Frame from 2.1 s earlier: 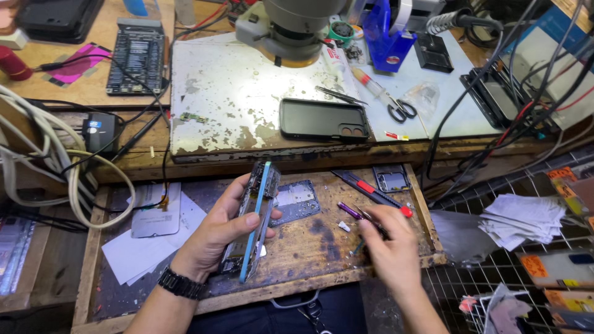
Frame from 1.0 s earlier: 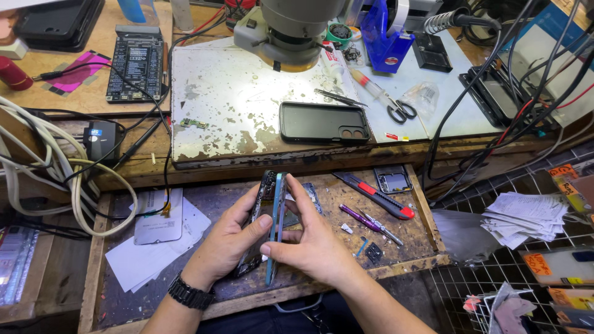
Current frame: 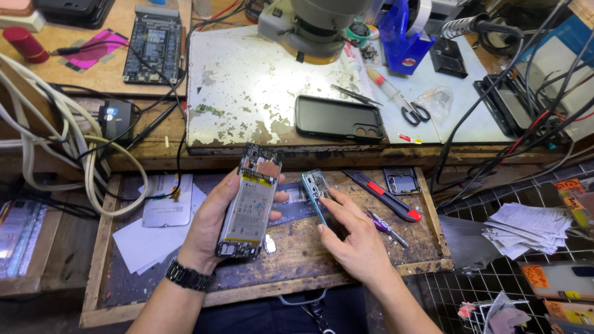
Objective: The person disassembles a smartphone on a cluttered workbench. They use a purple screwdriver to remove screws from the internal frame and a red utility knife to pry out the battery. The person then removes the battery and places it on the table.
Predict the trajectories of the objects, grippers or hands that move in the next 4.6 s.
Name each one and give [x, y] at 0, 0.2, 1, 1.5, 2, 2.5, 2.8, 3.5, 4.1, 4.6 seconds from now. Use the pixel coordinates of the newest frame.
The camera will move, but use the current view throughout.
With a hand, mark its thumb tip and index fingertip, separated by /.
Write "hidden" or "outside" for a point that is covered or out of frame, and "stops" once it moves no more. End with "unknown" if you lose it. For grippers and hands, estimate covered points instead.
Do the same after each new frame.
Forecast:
opened smartphone with exposed battery: [250, 202] [246, 195] [230, 191] [235, 196] [233, 193] [235, 196] [228, 190] [231, 191] stops
teal phone mid-frame: [320, 204] [319, 205] [338, 200] [330, 194] [339, 158] [328, 121] [336, 119] stops
left hand: [234, 174]/[269, 166] [226, 170]/[259, 157] [209, 169]/[242, 153] [219, 171]/[249, 159] [217, 169]/[247, 157] [222, 172]/[250, 160] [211, 168]/[242, 152] [213, 171]/[238, 153] [215, 172]/[237, 150] [216, 171]/[242, 152]
right hand: [321, 229]/[324, 198] [321, 230]/[325, 201] [356, 204]/[341, 204] [349, 194]/[343, 183] [364, 142]/[362, 135] [342, 106]/[343, 102] [329, 178]/[327, 171] [274, 225]/[275, 217] [319, 228]/[317, 221] [309, 230]/[312, 227]

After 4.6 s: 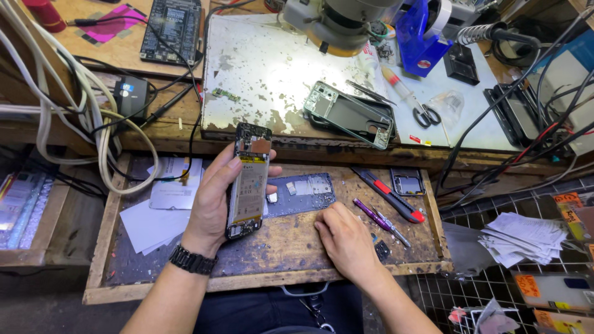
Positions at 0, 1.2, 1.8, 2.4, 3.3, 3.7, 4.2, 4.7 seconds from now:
opened smartphone with exposed battery: [249, 182] [268, 188] [281, 199] [282, 201] [278, 195] stops
left hand: [235, 159]/[260, 142] [242, 159]/[289, 149] [274, 180]/[299, 164] [270, 178]/[301, 166] [261, 170]/[288, 169] [258, 168]/[288, 171] [256, 171]/[285, 166] [265, 174]/[291, 160]
right hand: [317, 225]/[321, 222] [316, 202]/[319, 179] [304, 186]/[306, 178] [301, 200]/[305, 185] [290, 177]/[295, 172] [287, 174]/[292, 171] [289, 177]/[292, 170] [287, 181]/[291, 172]

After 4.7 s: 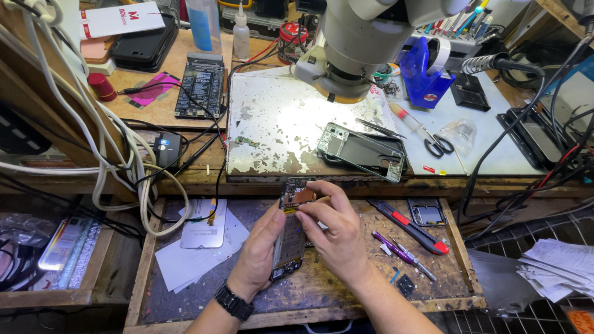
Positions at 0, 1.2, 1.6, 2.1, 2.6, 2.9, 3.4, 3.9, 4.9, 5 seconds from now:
left hand: [279, 211]/[303, 196] [281, 211]/[299, 190] [287, 211]/[304, 191] [282, 210]/[300, 191] [288, 217]/[303, 194] [290, 216]/[304, 194] [284, 211]/[309, 197] [284, 212]/[311, 205] [301, 225]/[320, 208] [300, 222]/[321, 211]
right hand: [299, 215]/[302, 207] [300, 216]/[300, 204] [301, 213]/[300, 206] [301, 214]/[300, 205] [293, 218]/[298, 211] [298, 215]/[305, 211] [316, 215]/[320, 209] [337, 221]/[338, 218] [307, 222]/[313, 216] [309, 223]/[313, 217]

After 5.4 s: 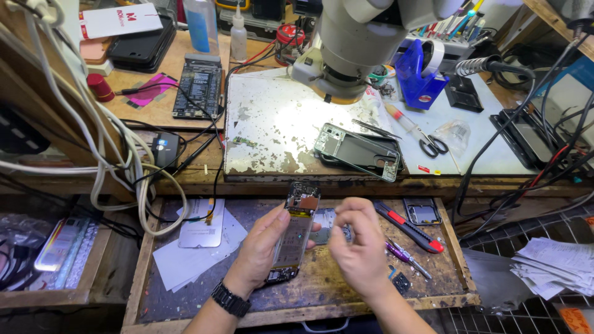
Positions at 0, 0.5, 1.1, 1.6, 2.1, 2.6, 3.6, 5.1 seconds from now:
opened smartphone with exposed battery: [293, 233] [290, 234] [290, 231] [287, 230] [284, 227] [282, 225] [285, 227] [295, 237]
left hand: [285, 210]/[310, 203] [275, 206]/[305, 200] [265, 202]/[306, 199] [258, 200]/[301, 196] [254, 199]/[298, 192] [256, 202]/[291, 190] [262, 204]/[294, 192] [283, 218]/[309, 207]
right hand: [335, 231]/[339, 227] [345, 275]/[346, 268] [341, 272]/[344, 258] [343, 278]/[338, 263] [344, 271]/[342, 268] [305, 271]/[305, 262] [300, 270]/[301, 264] [315, 224]/[320, 221]

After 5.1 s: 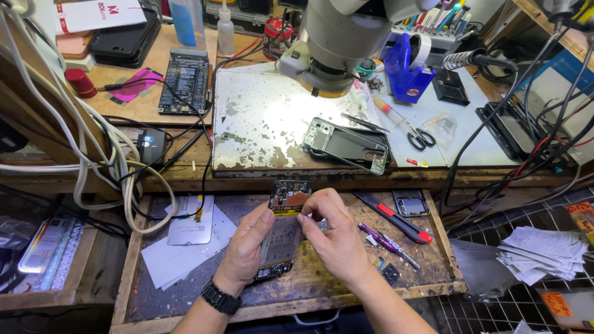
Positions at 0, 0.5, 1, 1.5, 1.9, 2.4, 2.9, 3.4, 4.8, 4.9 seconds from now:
left hand: [269, 212]/[296, 201] [271, 213]/[297, 202] [274, 215]/[299, 206] [273, 216]/[297, 205] [280, 218]/[302, 210] [281, 219]/[304, 207] [282, 218]/[296, 205] [285, 216]/[297, 206] stops
right hand: [302, 218]/[307, 215] [299, 221]/[299, 210] [299, 218]/[302, 213] [293, 228]/[294, 212] [296, 222]/[299, 215] [295, 228]/[299, 217] [291, 237]/[292, 220] [289, 240]/[290, 223] [359, 243]/[364, 232] [360, 242]/[365, 230]

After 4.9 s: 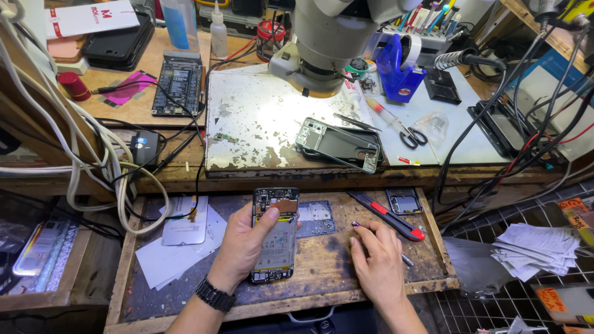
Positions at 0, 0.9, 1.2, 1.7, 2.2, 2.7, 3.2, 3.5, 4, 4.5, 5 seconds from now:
opened smartphone with exposed battery: [275, 236] [274, 237] [274, 238] [279, 254] [283, 272] [284, 262] stops
purple screwdriver: [356, 225] [356, 225] [356, 225] [356, 225] [356, 225] [356, 225] [356, 225] [368, 235] [365, 233] [371, 240] [371, 240]
slim silver screwdriver: [407, 261] [407, 261] [407, 261] [407, 261] [407, 261] [407, 261] hidden hidden hidden [366, 220] [372, 224]
left hand: [276, 211]/[288, 205] [278, 215]/[287, 206] [279, 215]/[289, 207] [295, 235]/[303, 224] [313, 263]/[311, 244] [314, 265]/[308, 244] [308, 270]/[312, 242] [304, 274]/[304, 253] [307, 272]/[305, 252] stops
right hand: [353, 240]/[358, 228] [352, 242]/[357, 230] [352, 243]/[357, 232] [355, 242]/[359, 229] [354, 243]/[357, 231] [356, 239]/[357, 230] [360, 244]/[359, 235] [378, 246]/[378, 237] [371, 241]/[370, 229] [400, 246]/[399, 236] [407, 241]/[408, 234]

